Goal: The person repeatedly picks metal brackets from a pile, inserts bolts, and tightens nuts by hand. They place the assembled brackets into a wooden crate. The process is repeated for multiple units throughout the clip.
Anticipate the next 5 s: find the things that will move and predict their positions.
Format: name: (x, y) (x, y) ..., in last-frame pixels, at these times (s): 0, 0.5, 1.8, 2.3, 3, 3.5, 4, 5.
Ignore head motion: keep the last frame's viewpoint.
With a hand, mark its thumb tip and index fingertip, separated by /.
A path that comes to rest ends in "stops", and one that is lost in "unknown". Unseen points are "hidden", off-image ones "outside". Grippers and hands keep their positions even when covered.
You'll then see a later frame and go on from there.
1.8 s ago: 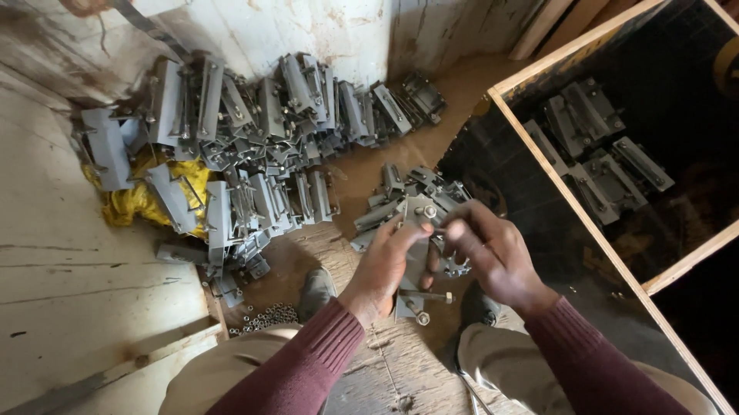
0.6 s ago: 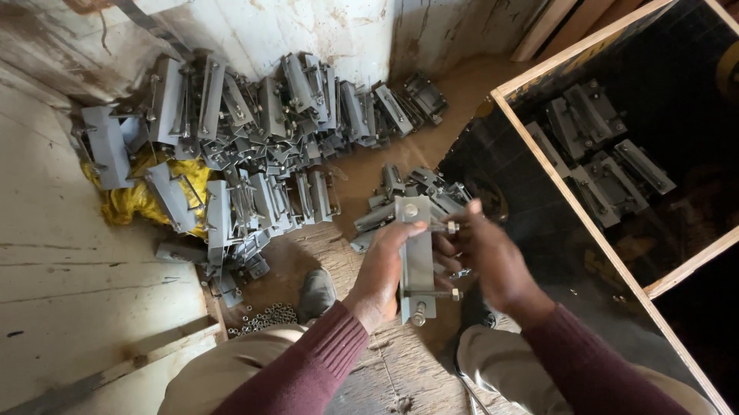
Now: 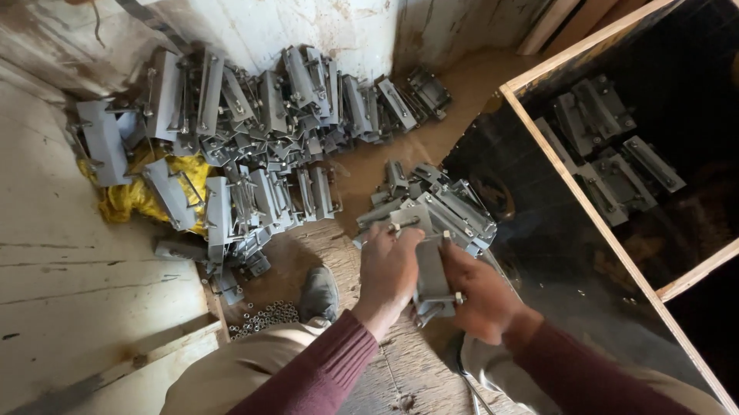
grey metal bracket with bolts: (425, 261) (461, 216) (406, 168) stops
grey metal bracket with bolts: (322, 193) (322, 193) (322, 193) (322, 193) (360, 196) (369, 193) (386, 232) (405, 242)
left hand: (416, 231)/(416, 237) (399, 238)/(411, 239) (430, 255)/(432, 259) unknown
right hand: (452, 238)/(414, 243) (480, 200)/(453, 191) (381, 182)/(396, 158) (336, 208)/(345, 203) (348, 175)/(355, 181) (386, 181)/(381, 179) (434, 245)/(442, 214) (447, 240)/(453, 232)

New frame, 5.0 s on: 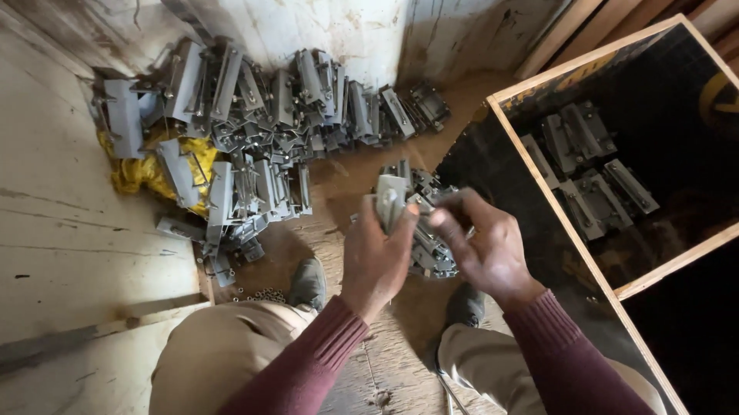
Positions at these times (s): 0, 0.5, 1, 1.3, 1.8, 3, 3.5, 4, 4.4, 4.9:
grey metal bracket with bolts: (391, 219) (395, 216) (401, 222) (400, 222) (380, 221) (371, 236) stops
left hand: (417, 215)/(402, 217) (422, 215)/(404, 212) (421, 221)/(405, 220) (422, 222)/(407, 226) (403, 213)/(390, 217) (387, 208)/(380, 217) stops
right hand: (429, 219)/(435, 214) (423, 227)/(434, 214) (432, 219)/(432, 231) (428, 219)/(431, 234) (413, 254)/(420, 244) (406, 265)/(413, 255) (410, 258)/(428, 264) (406, 263)/(411, 251) (410, 258)/(419, 256) (404, 263)/(409, 251)

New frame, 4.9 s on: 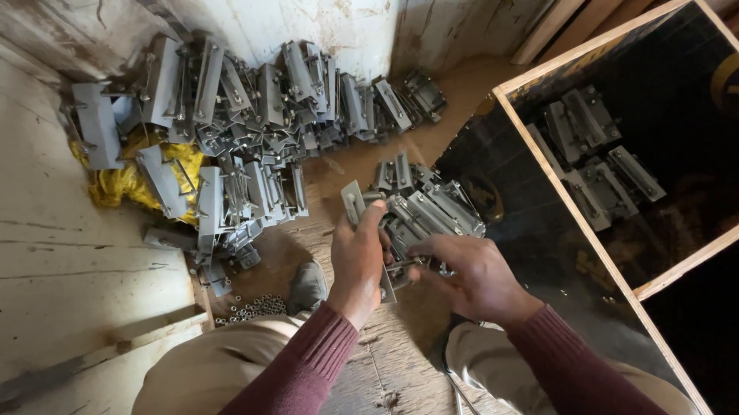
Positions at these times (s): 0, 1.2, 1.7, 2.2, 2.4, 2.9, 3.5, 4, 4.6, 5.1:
grey metal bracket with bolts: (369, 240) (375, 236) (380, 238) (381, 240) (376, 241) (380, 245) (380, 244) (385, 249) (419, 286) (428, 292)
left hand: (386, 208)/(376, 215) (359, 194)/(388, 204) (354, 189)/(386, 206) (358, 197)/(385, 202) (356, 203)/(378, 207) (367, 205)/(382, 210) (363, 206)/(382, 211) (370, 211)/(386, 216) (431, 240)/(446, 259) (439, 248)/(455, 261)
right hand: (407, 270)/(411, 256) (415, 271)/(419, 271) (418, 282)/(425, 274) (415, 282)/(424, 272) (419, 274)/(423, 272) (421, 274)/(434, 292) (415, 297)/(421, 277) (423, 282)/(424, 293) (457, 222)/(444, 240) (464, 225)/(448, 250)

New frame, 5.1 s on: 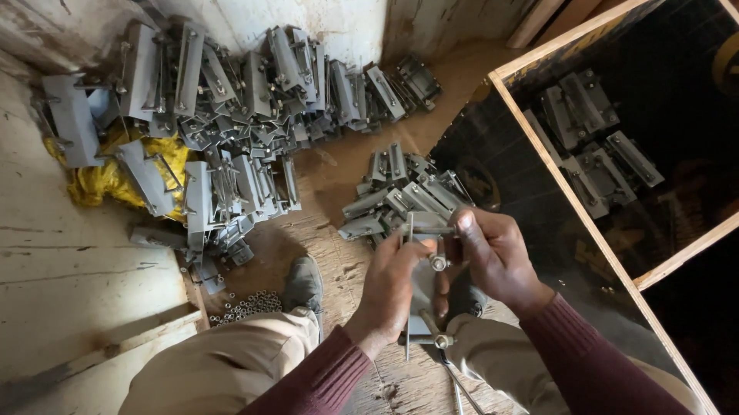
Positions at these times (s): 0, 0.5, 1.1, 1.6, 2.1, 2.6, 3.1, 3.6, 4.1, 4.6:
grey metal bracket with bolts: (419, 286) (423, 292) (421, 292) (422, 296) (420, 298) (410, 282) (393, 258) (426, 209) (451, 163) (438, 168)
left hand: (430, 242)/(447, 254) (432, 248)/(441, 251) (416, 256)/(436, 261) (415, 260)/(432, 266) (413, 260)/(430, 270) (401, 245)/(425, 249) (382, 224)/(380, 208) (351, 201)/(371, 212) (377, 217)/(399, 232) (384, 223)/(403, 240)
right hand: (456, 216)/(440, 242) (455, 230)/(443, 243) (439, 254)/(437, 239) (444, 241)/(438, 255) (429, 266)/(431, 247) (449, 215)/(429, 219) (428, 213)/(390, 237) (444, 206)/(431, 189) (455, 177)/(461, 152) (451, 179)/(447, 151)

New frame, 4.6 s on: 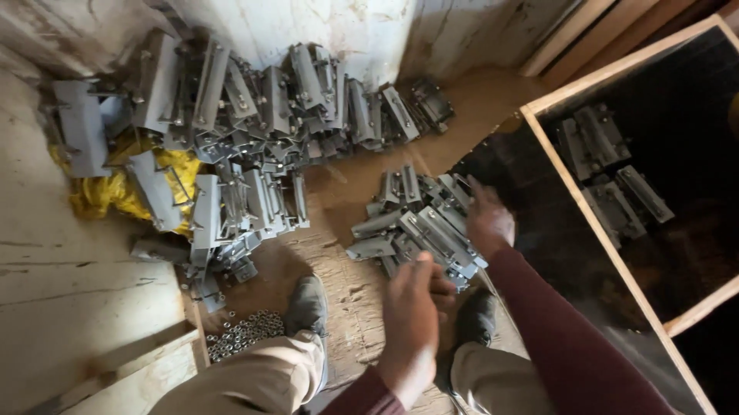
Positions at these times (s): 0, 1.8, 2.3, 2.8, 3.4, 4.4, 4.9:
grey metal bracket with bolts: (300, 199) (299, 194) (300, 198) (340, 199) (367, 195) (445, 253) (457, 255)
right hand: (471, 205)/(468, 177) (312, 194)/(303, 192) (322, 200)/(320, 197) (354, 189)/(349, 189) (443, 173)/(433, 190) (442, 261)/(443, 228) (480, 240)/(486, 196)

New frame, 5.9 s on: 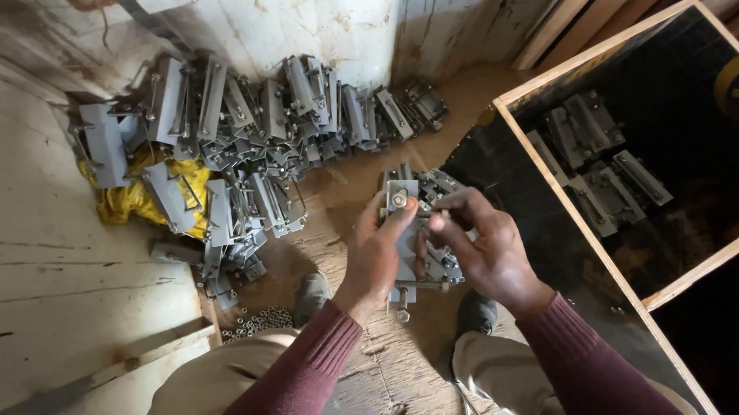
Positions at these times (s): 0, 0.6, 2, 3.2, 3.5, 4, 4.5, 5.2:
grey metal bracket with bolts: (403, 242) (405, 244) (378, 236) (380, 236) (377, 235) (377, 232) (388, 226) (403, 228)
left hand: (412, 198)/(423, 208) (415, 202)/(427, 210) (368, 185)/(384, 195) (368, 183)/(386, 195) (367, 180)/(384, 197) (371, 185)/(382, 196) (414, 216)/(389, 212) (416, 235)/(391, 200)
right hand: (419, 222)/(421, 213) (428, 230)/(439, 205) (418, 269)/(420, 258) (426, 266)/(431, 263) (417, 262)/(421, 259) (408, 271)/(413, 239) (420, 226)/(436, 195) (423, 219)/(440, 206)

